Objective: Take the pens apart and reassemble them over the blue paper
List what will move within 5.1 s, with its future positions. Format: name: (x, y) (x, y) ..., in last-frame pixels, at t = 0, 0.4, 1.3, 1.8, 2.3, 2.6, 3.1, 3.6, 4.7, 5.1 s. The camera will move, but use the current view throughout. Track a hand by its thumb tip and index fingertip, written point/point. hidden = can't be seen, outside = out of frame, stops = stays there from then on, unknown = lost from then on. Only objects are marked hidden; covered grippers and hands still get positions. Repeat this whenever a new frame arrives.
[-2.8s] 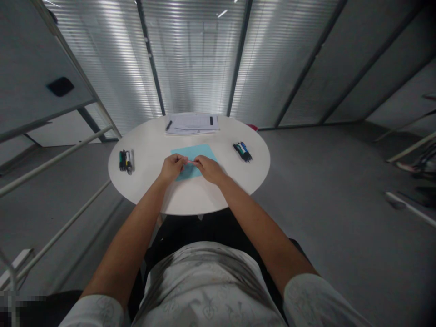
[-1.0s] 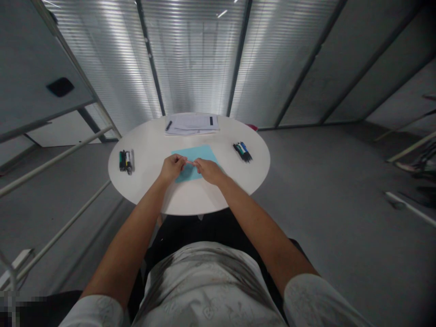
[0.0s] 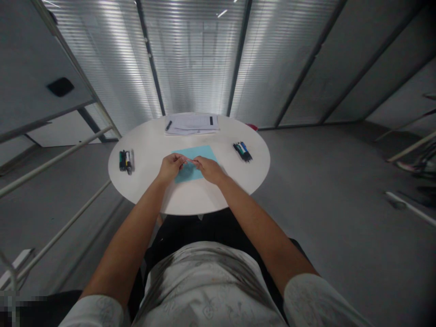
pink pen: (191, 161) (191, 161) (191, 158) (199, 154) (212, 152) (213, 152) (214, 151) (217, 156) (211, 155) (214, 153)
left hand: (187, 158)/(185, 161) (187, 158)/(186, 160) (181, 154)/(180, 156) (191, 162)/(188, 161) (186, 164)/(187, 162) (185, 168)/(186, 165) stops
right hand: (194, 162)/(193, 165) (195, 162)/(193, 166) (196, 161)/(196, 158) (216, 141)/(204, 148) (228, 140)/(216, 152) (232, 139)/(218, 151) (231, 140)/(217, 151) (228, 138)/(218, 150) (204, 156)/(203, 163) (208, 153)/(207, 159)

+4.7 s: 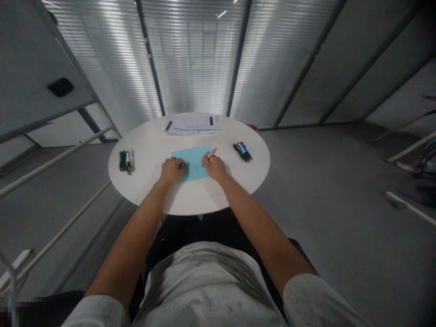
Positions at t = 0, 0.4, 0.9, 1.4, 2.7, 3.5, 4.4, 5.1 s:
pink pen: (211, 155) (214, 154) (217, 157) (217, 156) hidden hidden (238, 155) (238, 155)
left hand: (183, 167)/(185, 165) (183, 167)/(185, 165) (182, 167)/(185, 165) (182, 167)/(185, 165) (182, 167)/(185, 165) (182, 167)/(185, 165) (181, 167)/(184, 164) (165, 164)/(160, 162)
right hand: (204, 156)/(203, 163) (208, 153)/(206, 160) (213, 152)/(217, 144) (214, 150)/(219, 142) (231, 152)/(227, 146) (235, 150)/(234, 150) (209, 163)/(208, 163) (210, 164)/(208, 163)

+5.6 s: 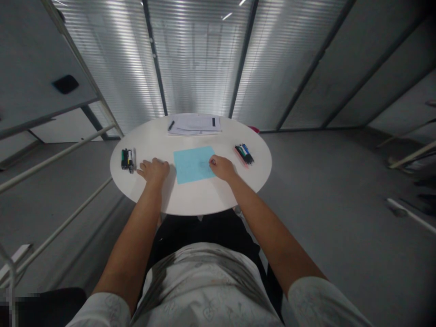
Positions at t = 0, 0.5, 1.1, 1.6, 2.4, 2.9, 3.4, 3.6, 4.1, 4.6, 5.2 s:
black and white marker: (129, 158) (129, 158) (129, 158) (132, 156) (136, 153) (141, 151) (181, 138) (197, 148) (199, 152) stops
white and gray pen: (134, 158) (134, 158) (134, 158) (137, 155) (141, 152) stops
left hand: (165, 164)/(157, 163) (166, 164)/(158, 164) (158, 162)/(153, 162) (151, 158)/(146, 154) (146, 161)/(140, 156) (142, 160)/(142, 155) (171, 147)/(172, 145) (186, 150)/(187, 150) (190, 151)/(187, 153) (187, 154)/(186, 154) (185, 153)/(184, 153)
right hand: (212, 164)/(210, 164) (212, 164)/(210, 164) (213, 164)/(210, 164) (213, 164)/(210, 164) (212, 164)/(211, 164) (213, 164)/(211, 164) (211, 156)/(209, 155) (209, 144)/(206, 146) (213, 144)/(211, 147) (214, 147)/(214, 147) (214, 149)/(214, 148)

